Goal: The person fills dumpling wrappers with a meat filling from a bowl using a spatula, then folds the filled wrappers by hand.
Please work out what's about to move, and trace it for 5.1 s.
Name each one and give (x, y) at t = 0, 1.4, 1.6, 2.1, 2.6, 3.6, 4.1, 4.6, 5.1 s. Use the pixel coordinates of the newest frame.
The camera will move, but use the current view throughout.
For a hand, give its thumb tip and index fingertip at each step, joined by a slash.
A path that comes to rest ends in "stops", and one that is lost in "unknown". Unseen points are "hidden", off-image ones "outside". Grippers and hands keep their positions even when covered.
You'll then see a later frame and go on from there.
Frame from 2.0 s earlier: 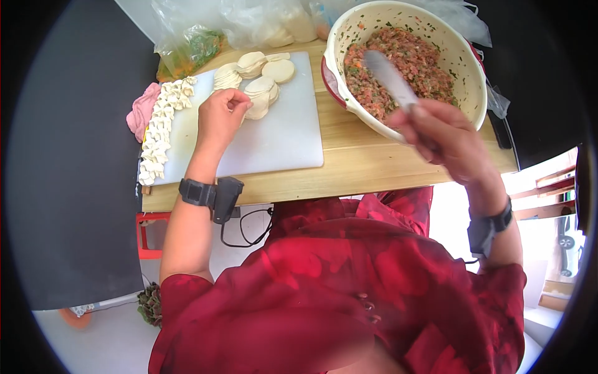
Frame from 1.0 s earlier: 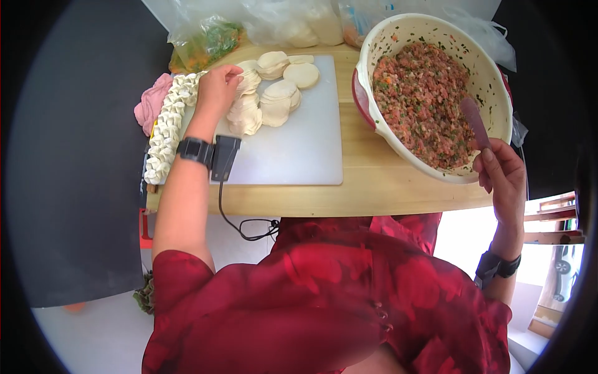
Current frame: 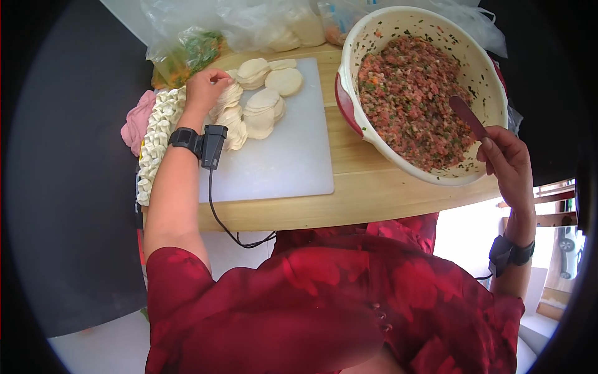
metal filling spatula: (471, 120) (471, 119) (470, 119) (463, 118) (439, 133) (301, 134) (320, 102) (421, 137) (425, 151)
round dumpling wrapper: (284, 81) (308, 75) (296, 83) (304, 96) (299, 96) (290, 164) (277, 182) (363, 176) (376, 176)
left hand: (231, 80)/(226, 77) (308, 75)/(306, 68) (301, 72)/(301, 69) (295, 90)/(300, 82) (296, 88)/(296, 88) (277, 147)/(282, 146) (275, 174)/(284, 164) (353, 162)/(365, 160) (358, 157)/(374, 156)
right hand: (487, 139)/(477, 136) (486, 137)/(478, 134) (484, 138)/(476, 135) (479, 135)/(472, 132) (464, 144)/(457, 136) (318, 158)/(323, 147) (335, 124)/(335, 111) (439, 138)/(434, 131) (443, 157)/(439, 150)

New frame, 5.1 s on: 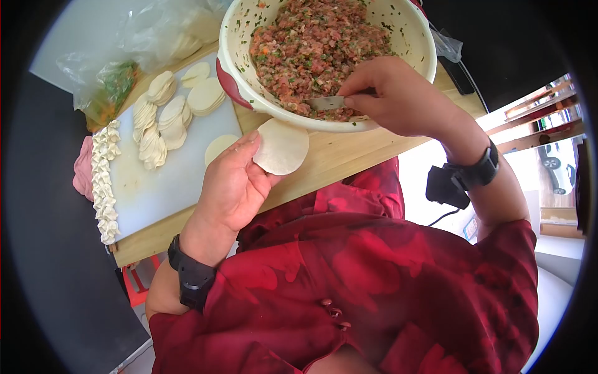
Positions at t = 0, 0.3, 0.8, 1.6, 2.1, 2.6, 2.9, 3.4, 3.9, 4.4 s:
metal filling spatula: (332, 102) (326, 117) (318, 113) (304, 140) (295, 63) (300, 63) (277, 72) (259, 45) (321, 62) (331, 62)
round dumpling wrapper: (281, 147) (276, 152) (282, 120) (306, 104) (305, 115) (293, 103) (287, 107) (258, 101) (107, 160) (109, 164)
left hand: (253, 134)/(276, 127) (245, 137)/(272, 128) (244, 110)/(277, 96) (262, 87)/(295, 75) (301, 102)/(313, 92) (276, 104)/(285, 92) (279, 113)/(275, 91) (256, 101)/(245, 102) (109, 159)/(107, 158) (107, 164)/(105, 163)
right hand: (355, 101)/(349, 95) (355, 122)/(341, 113) (374, 120)/(345, 106) (336, 135)/(336, 117) (308, 93)/(316, 78) (308, 105)/(315, 89) (300, 107)/(305, 90) (269, 95)/(266, 89) (324, 101)/(310, 101) (331, 99)/(320, 101)

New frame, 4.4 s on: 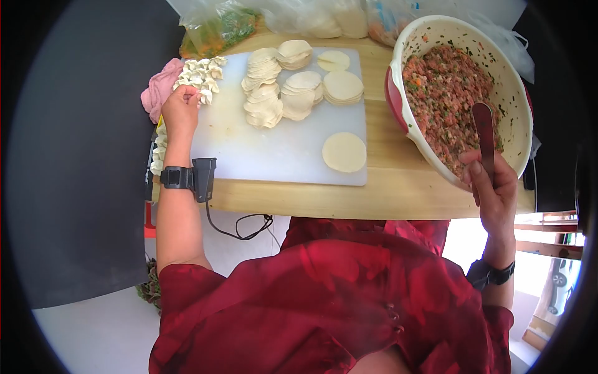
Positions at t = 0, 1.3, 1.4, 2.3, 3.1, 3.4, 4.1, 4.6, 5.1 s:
metal filling spatula: (486, 138) (480, 146) (477, 150) (460, 158) (482, 144) (489, 146) (482, 154) (472, 161) (476, 149)
round dumpling wrapper: (344, 152) (344, 152) (360, 152) (410, 175) (440, 148) (447, 139) (449, 141) (450, 136) (453, 137)
left hand: (197, 96)/(195, 93) (353, 177)/(359, 168) (346, 167)/(351, 164) (397, 155)/(406, 157) (425, 126)/(432, 119) (430, 119)/(440, 110) (431, 125)/(442, 118) (430, 119)/(439, 116) (438, 120)/(444, 112)
right hand: (474, 164)/(464, 160) (498, 165)/(494, 159) (493, 166)/(490, 158) (474, 165)/(464, 155) (495, 158)/(489, 148) (505, 175)/(503, 160) (498, 177)/(497, 163) (490, 179)/(488, 165) (492, 169)/(488, 155)

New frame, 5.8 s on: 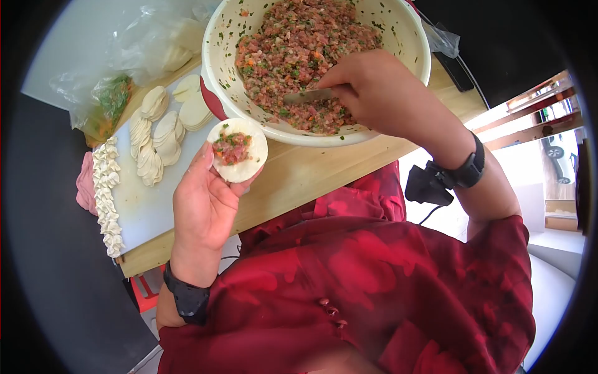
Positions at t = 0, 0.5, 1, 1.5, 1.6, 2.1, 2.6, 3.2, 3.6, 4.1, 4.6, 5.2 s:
metal filling spatula: (316, 95) (303, 113) (278, 143) (279, 130) (289, 121) (262, 78) (291, 61) (266, 103) (266, 88) (324, 36) (349, 49) (355, 53)
round dumpling wrapper: (237, 150) (250, 161) (254, 161) (241, 134) (245, 127) (272, 113) (270, 113) (271, 121) (270, 106) (121, 170) (107, 194) hidden
left hand: (204, 148)/(225, 129) (220, 157)/(240, 143) (220, 158)/(242, 144) (206, 136)/(229, 113) (207, 129)/(233, 105) (268, 112)/(292, 100) (236, 106)/(265, 90) (261, 128)/(259, 113) (265, 116)/(257, 114) (120, 176)/(116, 173) (108, 194)/(105, 191) (151, 134)/(138, 114)
right hand: (342, 91)/(328, 88) (339, 108)/(318, 106) (334, 142)/(303, 131) (350, 134)/(309, 121) (349, 135)/(318, 114) (282, 106)/(292, 97) (300, 87)/(294, 89) (284, 116)/(289, 106) (288, 105)/(283, 107) (320, 75)/(297, 71) (345, 82)/(327, 78) (352, 82)/(335, 80)

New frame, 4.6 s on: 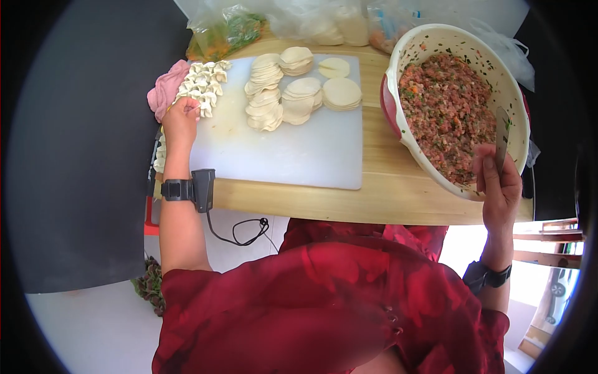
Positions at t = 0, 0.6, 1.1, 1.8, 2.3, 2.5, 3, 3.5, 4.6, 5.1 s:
metal filling spatula: (501, 140) (500, 143) (498, 144) (495, 145) (503, 147) (503, 147) (512, 150) (506, 150) (456, 167) (459, 177)
fanned stack of dumpling wrappers: (265, 73) (271, 69) (267, 65) (266, 62) (253, 72) (332, 104) (330, 158) stops
round dumpling wrapper: hidden hidden hidden hidden hidden hidden (337, 170) (339, 169) (394, 184) (411, 191)
left hand: (196, 109)/(195, 105) (278, 85)/(272, 58) (264, 67)/(264, 54) (267, 69)/(262, 59) (242, 59)/(248, 52) (320, 114)/(327, 99) (289, 181)/(298, 168) (337, 162)/(339, 158) (395, 161)/(401, 166) (408, 163)/(419, 167)
right hand: (488, 158)/(479, 148) (489, 160)/(480, 151) (487, 160)/(478, 153) (485, 160)/(475, 153) (490, 163)/(480, 156) (489, 166)/(480, 159) (497, 171)/(487, 162) (497, 171)/(489, 162) (476, 174)/(472, 173) (478, 184)/(472, 178)

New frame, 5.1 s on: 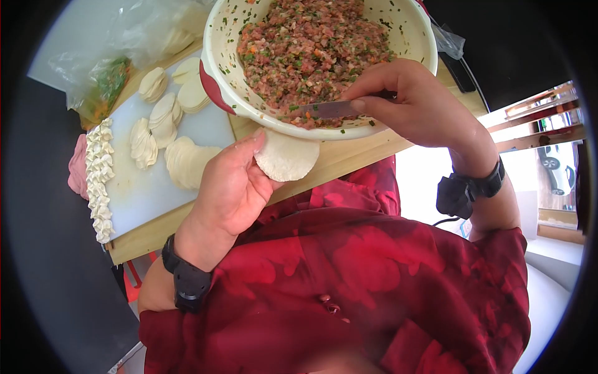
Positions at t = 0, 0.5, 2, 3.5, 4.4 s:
metal filling spatula: (332, 109) (348, 108) (340, 114) (320, 123) (338, 124)
round dumpling wrapper: (287, 154) (302, 147) (308, 144) (306, 155) (305, 156)
left hand: (257, 130)/(284, 124) (272, 123)/(295, 116) (275, 123)/(303, 113) (274, 136)/(304, 127) (276, 138)/(304, 132)
right hand: (364, 105)/(354, 101) (378, 105)/(369, 98) (378, 122)/(366, 113) (368, 134)/(353, 124) (393, 134)/(370, 125)

